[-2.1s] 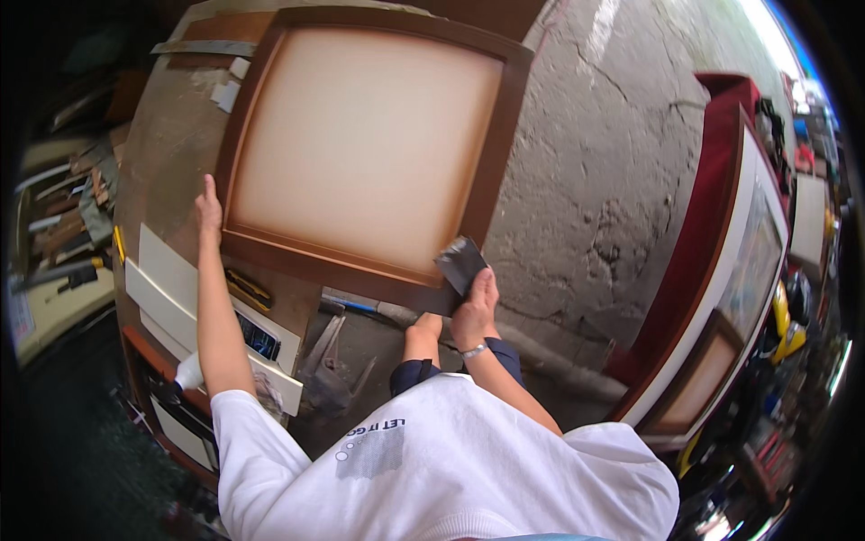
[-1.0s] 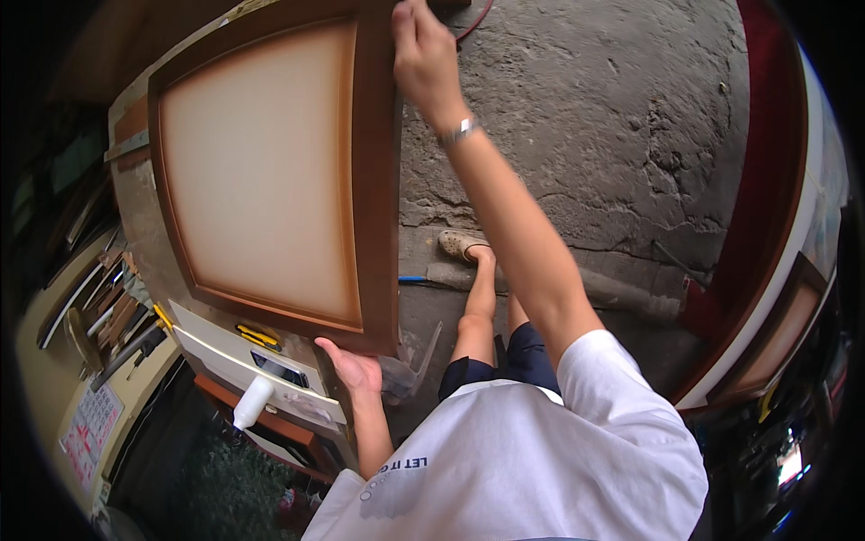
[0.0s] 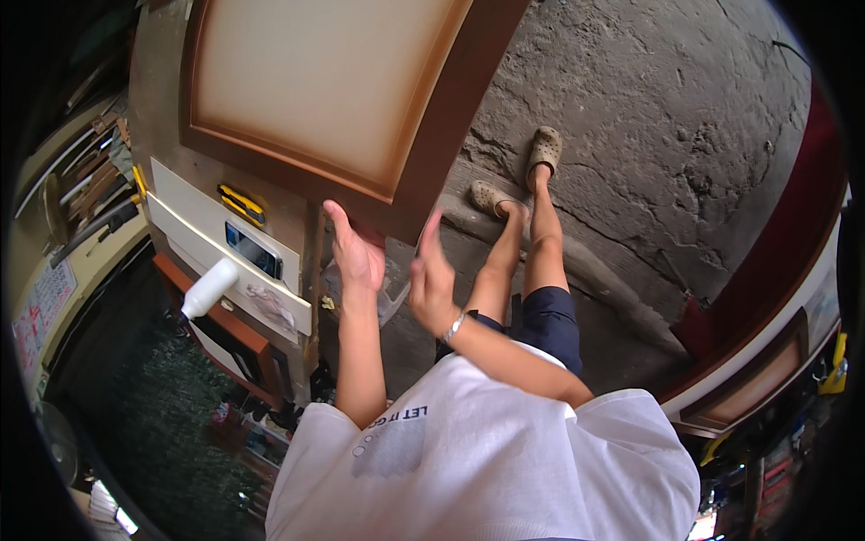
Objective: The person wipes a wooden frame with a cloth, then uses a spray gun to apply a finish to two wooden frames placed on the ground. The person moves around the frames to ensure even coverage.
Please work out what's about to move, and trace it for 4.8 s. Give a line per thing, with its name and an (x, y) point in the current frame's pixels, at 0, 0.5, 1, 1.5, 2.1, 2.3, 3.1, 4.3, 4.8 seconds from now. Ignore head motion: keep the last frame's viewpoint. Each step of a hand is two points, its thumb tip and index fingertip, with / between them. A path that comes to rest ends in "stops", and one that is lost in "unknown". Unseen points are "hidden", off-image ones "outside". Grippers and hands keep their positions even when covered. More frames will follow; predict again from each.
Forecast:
dark brown wooden frame with cream panel: (324, 68) (318, 111) (331, 119) (324, 123) (324, 123) (324, 123) (358, 50) (386, 35) (386, 35)
dark folded sandpaper piece: hidden (473, 69) (451, 119) (423, 190) (451, 80) (454, 100) (471, 54) hidden hidden
left hand: (324, 204)/(353, 178) (410, 210)/(409, 186) (384, 210)/(419, 195) (376, 214)/(402, 200) (389, 219)/(417, 210) (390, 225)/(417, 216) (375, 243)/(402, 209) outside (428, 256)/(412, 245)
right hand: (416, 256)/(430, 215) (505, 97)/(467, 55) (477, 155)/(445, 120) (456, 217)/(419, 186) (477, 116)/(447, 78) (487, 132)/(449, 96) (519, 80)/(474, 49) unknown

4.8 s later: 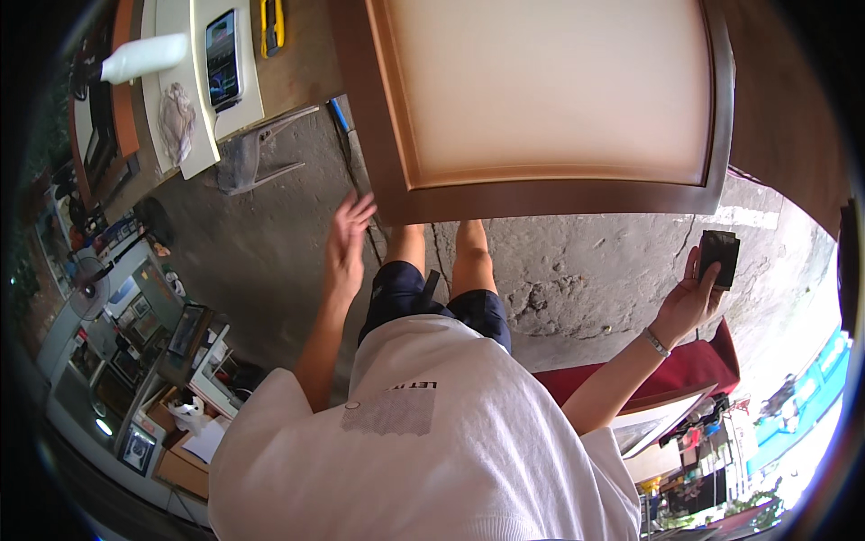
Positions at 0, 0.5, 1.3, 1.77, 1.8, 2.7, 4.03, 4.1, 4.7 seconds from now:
dark brown wooden frame with cream panel: (547, 81) (540, 66) (545, 20) (584, 11) (593, 23) (567, 36) (537, 74) (535, 72) (523, 63)
dark folded sandpaper piece: (718, 258) (731, 258) (708, 161) (584, 242) (575, 249) (626, 239) (706, 182) (643, 167) (662, 175)
left hand: (371, 225)/(354, 194) (390, 171)/(390, 158) (323, 109)/(357, 112) outside outside (292, 80)/(298, 73) (359, 156)/(378, 145) (360, 155)/(379, 144) (363, 154)/(385, 144)
right hand: (717, 268)/(722, 255) (730, 268)/(735, 250) (719, 159)/(711, 148) (596, 254)/(590, 246) (588, 256)/(582, 247) (621, 263)/(634, 250) (675, 202)/(696, 177) (625, 201)/(640, 166) (645, 202)/(662, 175)

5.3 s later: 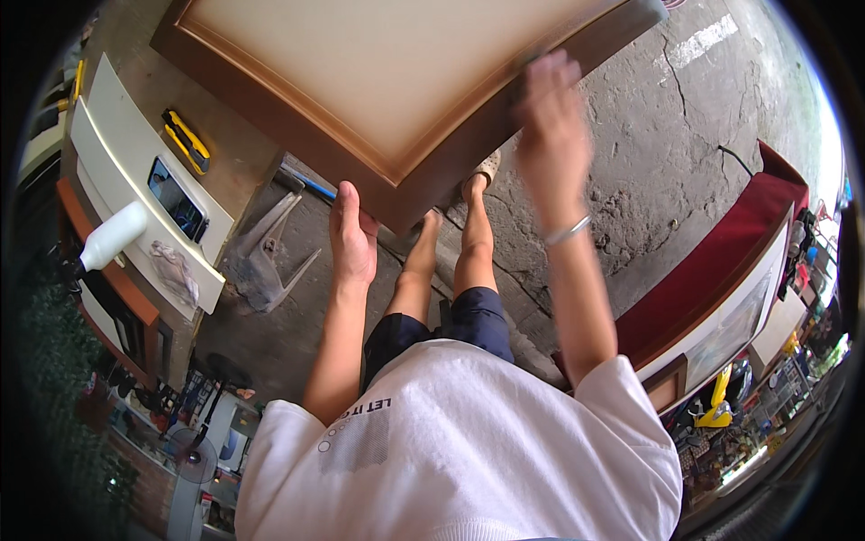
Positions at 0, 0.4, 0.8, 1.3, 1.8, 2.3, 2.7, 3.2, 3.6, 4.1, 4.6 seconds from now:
dark brown wooden frame with cream panel: (392, 47) (380, 52) (344, 29) (341, 24) outside outside outside outside outside outside outside
dark folded sandpaper piece: (523, 74) (491, 91) (576, 130) (472, 156) (378, 190) (534, 177) (624, 178) (646, 201) (666, 188) (490, 9) hidden
left hand: (339, 185)/(364, 166) (338, 187)/(368, 169) (332, 180)/(357, 164) (326, 179)/(348, 164) (325, 188)/(350, 169) (346, 213)/(311, 193) (481, 144)/(502, 50) (669, 110)/(681, 71) (564, 97)/(580, 42) (382, 254)/(375, 251) (320, 171)/(343, 155)
right hand: (530, 110)/(532, 63) (501, 151)/(492, 105) (569, 155)/(585, 130) (395, 279)/(402, 247) (396, 216)/(438, 179) (704, 23)/(696, 14) (634, 187)/(616, 184) (654, 217)/(637, 208) (670, 196)/(657, 188) outside/(510, 2) outside

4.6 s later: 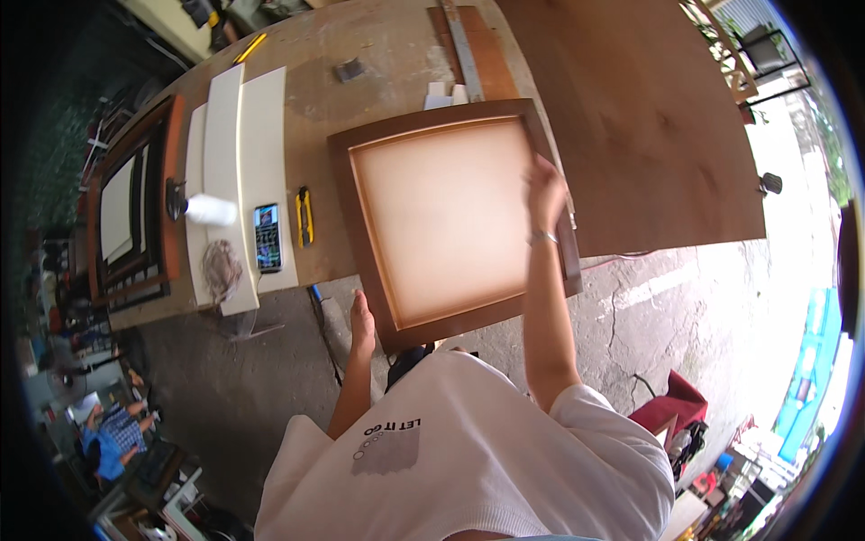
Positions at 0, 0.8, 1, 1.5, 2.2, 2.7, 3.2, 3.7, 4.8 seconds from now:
dark brown wooden frame with cream panel: (449, 219) (566, 191) (680, 242) (755, 354) (765, 311) (753, 242) (737, 207) (742, 208) (742, 202)
left hand: (355, 292)/(367, 289) (357, 255)/(375, 237) (561, 227)/(564, 212) (742, 287)/(738, 291) (764, 267)/(760, 264) (743, 205)/(734, 205) (721, 172)/(715, 177) (735, 182)/(727, 180) (743, 211)/(735, 212)
right hand: (532, 169)/(529, 173) (645, 297)/(623, 292) (682, 371)/(677, 355) (715, 444)/(710, 436) (751, 378)/(741, 378) (760, 287)/(753, 289) (748, 246)/(738, 250) (745, 246)/(738, 249) (749, 211)/(744, 211)

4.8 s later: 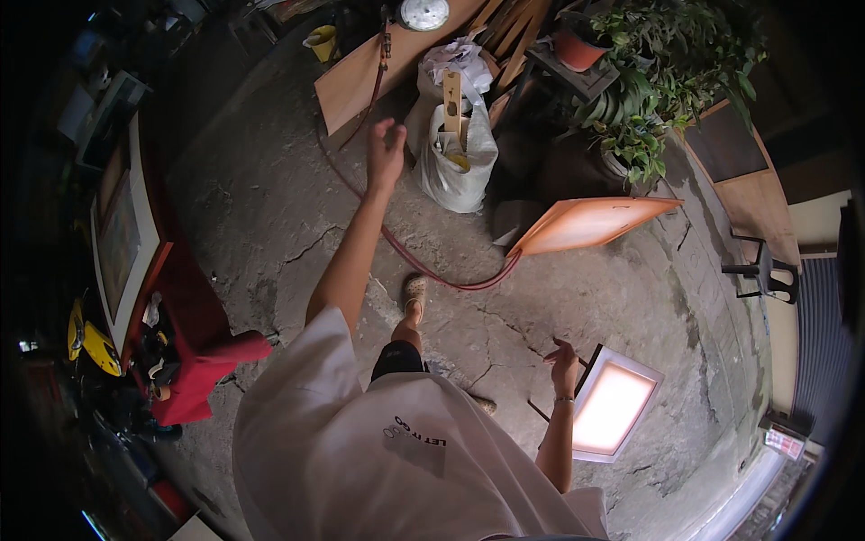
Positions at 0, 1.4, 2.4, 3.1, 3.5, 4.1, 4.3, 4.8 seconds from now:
metal spray gun with paint cup: (412, 18) (539, 358) outside outside (543, 505) (571, 494) (590, 494) (612, 509)
red air hose: (412, 260) (447, 418) outside (494, 523) (464, 507) (496, 507) (519, 507) (548, 506)
left hand: (406, 129)/(393, 122) (515, 434)/(520, 427) (401, 503)/(396, 491) (445, 500)/(440, 493) (420, 467)/(407, 465) (448, 477)/(436, 477) (469, 486)/(458, 485) (493, 491)/(481, 490)
right hand: (559, 342)/(554, 338) (513, 448)/(531, 441) outside (568, 539)/(569, 533) (528, 507)/(525, 504) (561, 498)/(558, 494) (583, 494)/(580, 489) (611, 499)/(610, 494)

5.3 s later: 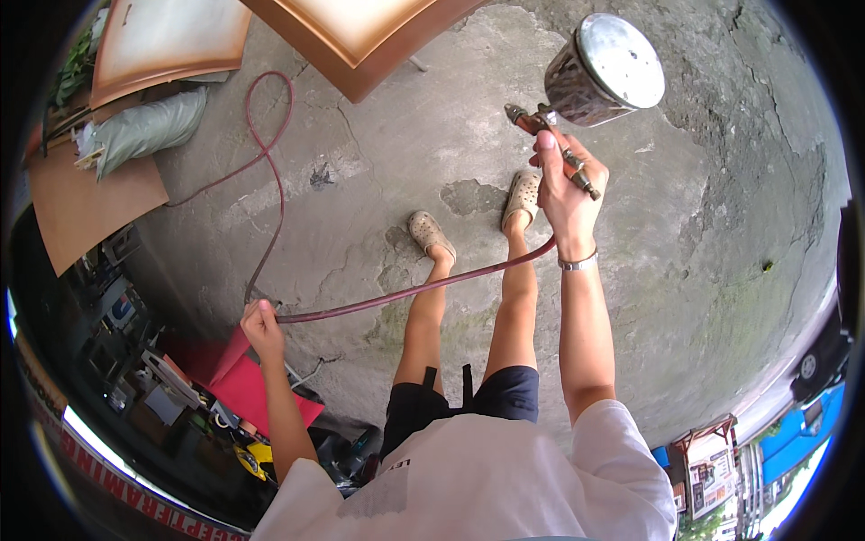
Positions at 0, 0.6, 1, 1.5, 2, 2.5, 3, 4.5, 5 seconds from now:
metal spray gun with paint cup: (581, 92) (466, 134) (635, 36) (725, 40) (513, 126) (618, 44) (719, 22) hidden hidden
red air hose: (399, 295) (379, 323) (462, 230) (506, 163) (377, 309) (430, 254) (469, 209) (625, 174) (725, 44)
left hand: (262, 300)/(271, 318) (282, 311)/(279, 331) (310, 283)/(302, 302) (341, 258)/(336, 274) (248, 305)/(260, 326) (287, 293)/(287, 312) (316, 271)/(322, 290) (438, 266)/(424, 269) (659, 171)/(648, 185)
right hand: (538, 134)/(538, 134) (451, 184)/(457, 178) (615, 44)/(603, 44) (698, 18)/(682, 13) (485, 166)/(485, 161) (591, 66)/(581, 67) (691, 21)/(673, 19) unknown

